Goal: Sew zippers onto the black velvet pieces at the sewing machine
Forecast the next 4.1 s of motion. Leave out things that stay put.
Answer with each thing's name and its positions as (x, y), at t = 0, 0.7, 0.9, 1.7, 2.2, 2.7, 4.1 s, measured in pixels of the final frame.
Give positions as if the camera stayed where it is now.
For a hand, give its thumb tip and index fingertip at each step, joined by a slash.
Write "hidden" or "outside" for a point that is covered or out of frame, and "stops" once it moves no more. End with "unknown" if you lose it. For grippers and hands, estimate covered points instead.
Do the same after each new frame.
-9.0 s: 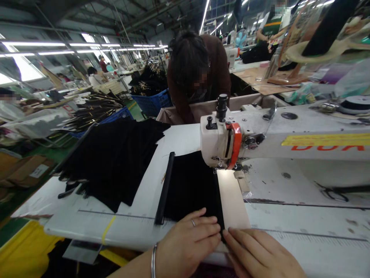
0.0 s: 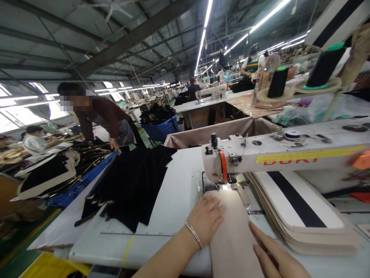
beige panel: (232, 241) (231, 238) (231, 238) (227, 245) (229, 238) (221, 234) (250, 258)
black velvet piece with zipper: hidden hidden hidden hidden hidden (132, 178) (206, 244)
left hand: (223, 220)/(227, 208) (221, 208)/(225, 199) (220, 208)/(225, 198) (218, 214)/(224, 203) (219, 264)/(230, 253) (146, 186)/(145, 176) (209, 198)/(211, 194)
right hand: (255, 247)/(248, 224) (252, 234)/(245, 215) (252, 234)/(245, 215) (229, 216)/(224, 199) (230, 215)/(223, 199) (228, 219)/(222, 200) (229, 211)/(222, 196)

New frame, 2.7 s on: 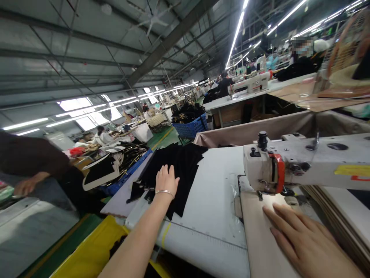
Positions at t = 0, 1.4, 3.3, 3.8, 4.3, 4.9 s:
beige panel: (265, 251) outside (303, 264) (302, 256) (291, 232) (281, 210)
black velvet piece with zipper: (169, 171) (245, 256) (244, 244) (243, 233) (239, 210) (232, 184)
left hand: (180, 180)/(179, 171) (249, 205)/(252, 202) outside (275, 261)/(284, 240) outside/(288, 273) (265, 234)/(273, 233)
right hand: (275, 237)/(267, 213) (279, 228)/(268, 208) unknown

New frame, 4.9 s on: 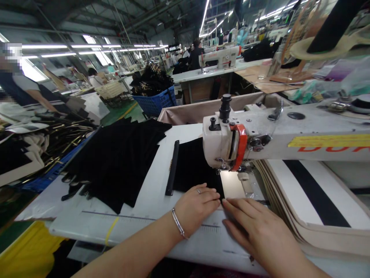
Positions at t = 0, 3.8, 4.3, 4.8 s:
beige panel: hidden (228, 238) (229, 230) (230, 221)
left hand: (216, 208)/(222, 205) (221, 212)/(226, 198) (220, 201)/(224, 187) (215, 198)/(224, 186)

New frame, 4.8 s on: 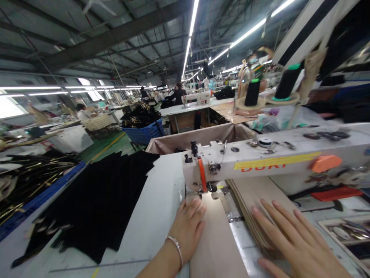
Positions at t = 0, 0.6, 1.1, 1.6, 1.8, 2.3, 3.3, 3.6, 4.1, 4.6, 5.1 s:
beige panel: (215, 246) (214, 219) (214, 227) (212, 260) (213, 260) (208, 256) (206, 255) (212, 265) (231, 275) (236, 277) (235, 276)
black velvet piece with zipper: (98, 201) (98, 201) (98, 201) (98, 201) (98, 201) (98, 201) (97, 196) (159, 242) (185, 264) (191, 262) (189, 264)
stack of beige panels: (271, 212) (267, 206) (261, 200) stops
left hand: (201, 224)/(207, 210) (198, 220)/(205, 209) (199, 223)/(207, 210) (203, 224)/(206, 212) (203, 225)/(205, 211) (203, 247)/(206, 225) (96, 209)/(108, 193) (167, 214)/(173, 203) (191, 211)/(192, 203) (199, 204)/(202, 203) (201, 215)/(205, 213)
right hand: (267, 258)/(257, 221) (287, 237)/(256, 207) (256, 228)/(236, 207) (216, 230)/(207, 211) (212, 229)/(204, 211) (210, 228)/(204, 208) (209, 226)/(203, 207) stops

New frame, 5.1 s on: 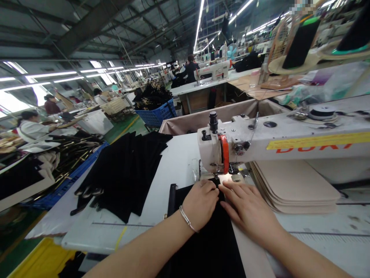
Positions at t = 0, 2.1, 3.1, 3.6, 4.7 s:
beige panel: (253, 253) (236, 205) (227, 181) (224, 177) (226, 177)
black velvet piece with zipper: (205, 236) (195, 195) (191, 162) (189, 156) (189, 155)
left hand: (217, 194)/(221, 192) (223, 253)/(232, 249) (214, 194)/(220, 192) (212, 182)/(217, 182) (209, 179)/(216, 180)

